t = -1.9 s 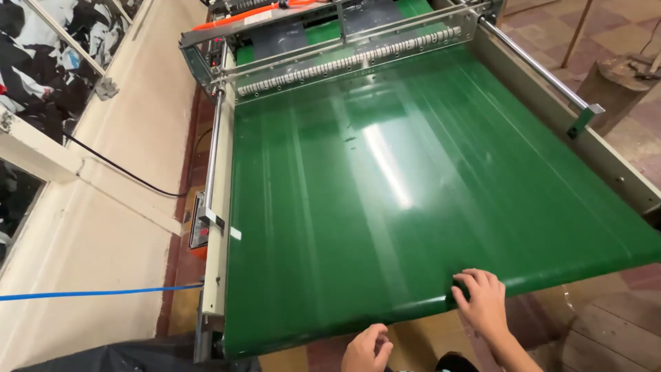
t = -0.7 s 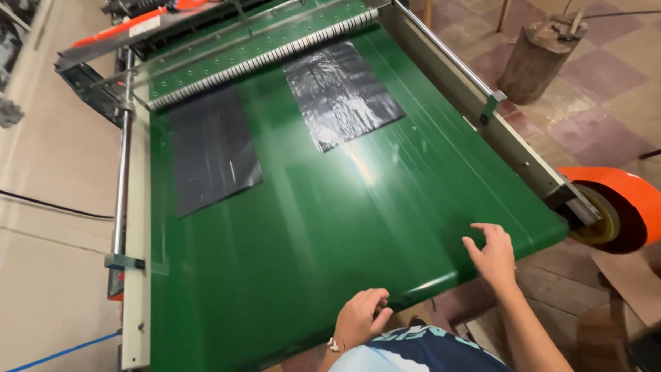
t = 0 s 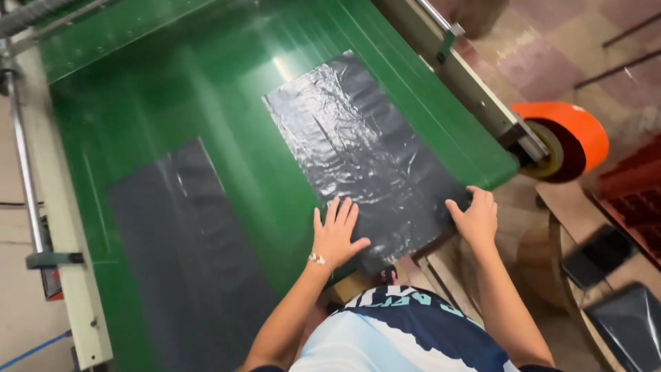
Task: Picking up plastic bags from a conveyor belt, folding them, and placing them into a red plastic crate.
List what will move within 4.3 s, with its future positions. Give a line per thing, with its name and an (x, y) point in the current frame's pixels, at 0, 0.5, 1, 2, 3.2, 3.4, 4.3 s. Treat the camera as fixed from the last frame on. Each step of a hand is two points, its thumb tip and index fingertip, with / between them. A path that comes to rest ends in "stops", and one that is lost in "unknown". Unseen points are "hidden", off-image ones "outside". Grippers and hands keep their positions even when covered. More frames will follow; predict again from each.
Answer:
black plastic bag: (362, 160) (363, 159) (350, 152) (348, 131) (353, 132) (359, 135) (365, 155)
left hand: (370, 242)/(355, 208) (369, 283)/(367, 234) (321, 170)/(350, 179) (300, 138)/(279, 126) (322, 157)/(300, 140) (365, 150)/(351, 130) (357, 169)/(359, 175)
right hand: (448, 205)/(469, 192) (452, 213)/(451, 215) (427, 141)/(419, 153) (353, 91)/(354, 73) (386, 142)/(383, 128) (337, 146)/(333, 122) (378, 193)/(366, 187)

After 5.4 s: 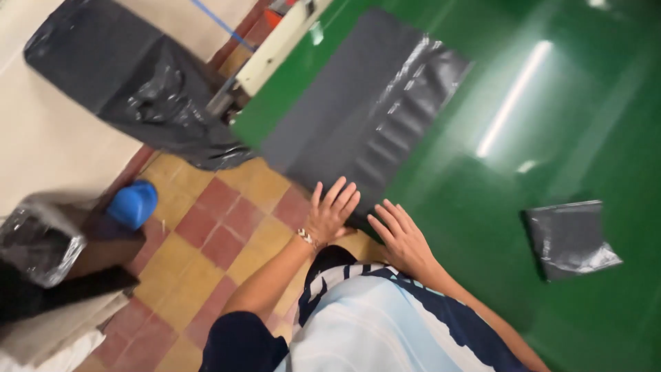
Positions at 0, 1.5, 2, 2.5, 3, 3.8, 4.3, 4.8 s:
black plastic bag: (364, 119) (395, 106) (392, 108) (370, 121) (371, 116) (383, 145) (376, 129) (441, 149)
left hand: (354, 228)/(360, 193) (367, 55)/(370, 36) (387, 89)/(392, 67) (329, 32)/(353, 59) (326, 103)/(330, 84) (376, 105)/(371, 111) (378, 102)/(373, 94) (462, 150)/(465, 138)
right hand: (381, 243)/(368, 217) (441, 97)/(455, 103) (447, 77)/(470, 63) (417, 113)/(419, 100) (398, 148)/(397, 140) (387, 155)/(387, 150) (390, 147)/(387, 149) (469, 188)/(485, 186)

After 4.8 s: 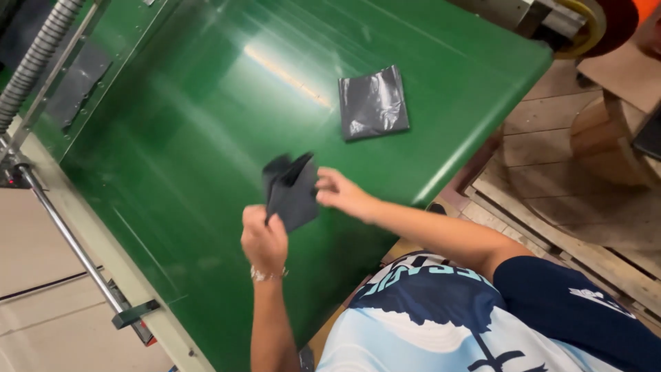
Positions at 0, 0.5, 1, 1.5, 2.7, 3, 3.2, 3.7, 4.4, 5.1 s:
black plastic bag: (373, 103) (371, 102) (372, 111) (458, 154) outside outside outside outside hidden hidden
black plastic bag: (291, 191) (365, 100) (367, 110) (444, 153) outside outside outside outside outside outside
left hand: (274, 213)/(264, 209) (342, 104)/(338, 111) (350, 109)/(335, 112) (443, 155)/(439, 147) outside outside outside outside (470, 277)/(463, 280) (401, 304)/(397, 307)
right hand: (316, 195)/(320, 172) (386, 94)/(392, 62) (386, 104)/(392, 72) (476, 156)/(465, 108) outside outside outside outside (655, 192)/(653, 196) (426, 239)/(420, 230)

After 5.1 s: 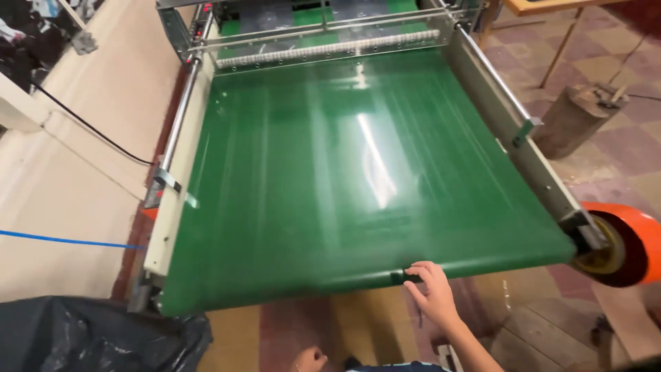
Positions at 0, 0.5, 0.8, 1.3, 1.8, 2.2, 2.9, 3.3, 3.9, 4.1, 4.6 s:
black plastic bag: (358, 12) (358, 12) (358, 12) (358, 12) (358, 12) (427, 190) (411, 176) (401, 186) (400, 174) (406, 185) (407, 193)
left hand: (330, 356)/(324, 358) (332, 357)/(327, 350) (343, 318)/(342, 309) (381, 290)/(379, 277) (407, 271)/(410, 246) (411, 256)/(417, 256) (367, 164)/(364, 167) (359, 159)/(353, 159) (379, 167)/(390, 173) (352, 168)/(375, 169) (359, 196)/(348, 189)
right hand: (407, 283)/(407, 275) (381, 259)/(381, 253) (410, 239)/(411, 232) (468, 214)/(480, 205) (483, 220)/(505, 214) (491, 243)/(515, 251) (467, 150)/(458, 155) (427, 154)/(434, 156) (425, 146)/(430, 133) (444, 167)/(441, 160) (457, 199)/(450, 190)

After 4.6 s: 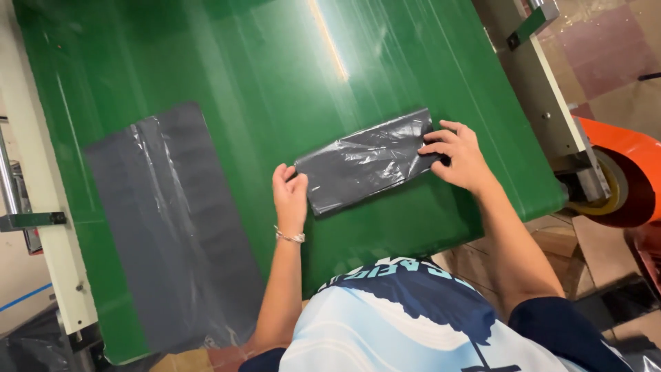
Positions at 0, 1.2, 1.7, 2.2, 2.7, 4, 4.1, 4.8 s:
black plastic bag: (366, 162) (389, 180) (405, 160) (395, 165) stops
black plastic bag: (174, 227) (174, 227) (174, 227) (174, 227) (115, 294) (147, 185) (145, 184) (143, 215)
left hand: (303, 178)/(287, 167) (372, 184)/(371, 196) (376, 151)/(362, 154) (267, 270)/(256, 267) (187, 314)/(178, 307) (104, 190)/(94, 190) (115, 186)/(100, 184) (99, 203)/(127, 196)
right hand: (432, 164)/(422, 154) (383, 222)/(372, 205) (429, 178)/(423, 173) (319, 282)/(299, 276) (237, 325)/(227, 327) (189, 128)/(195, 102) (192, 129)/(200, 107) (213, 209)/(196, 208)

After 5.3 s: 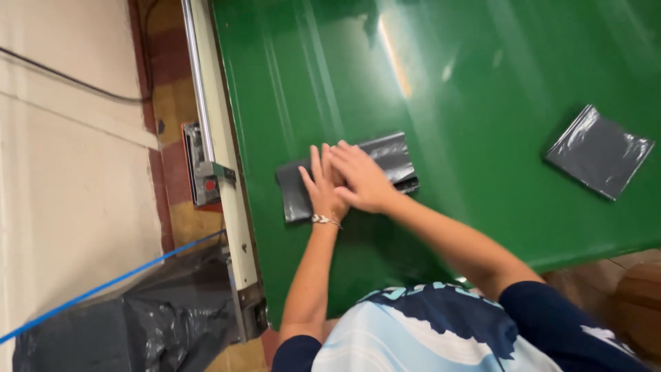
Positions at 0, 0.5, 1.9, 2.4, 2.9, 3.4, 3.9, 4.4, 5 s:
black plastic bag: (600, 152) (600, 152) (600, 152) (600, 152) (600, 152) (601, 152) (581, 155) outside outside
black plastic bag: (346, 177) (347, 175) (367, 180) (362, 190) (491, 167) (552, 149) (549, 153) outside outside
left hand: (350, 177)/(333, 155) (324, 219)/(312, 209) (364, 175)/(357, 176) (360, 186)/(357, 177) (510, 157)/(504, 143) (548, 138)/(544, 132) (568, 138)/(546, 123) outside outside
right hand: (335, 192)/(331, 158) (362, 193)/(353, 161) (409, 206)/(405, 193) (414, 213)/(407, 193) (572, 168)/(572, 154) (634, 146)/(641, 144) (624, 163)/outside outside outside

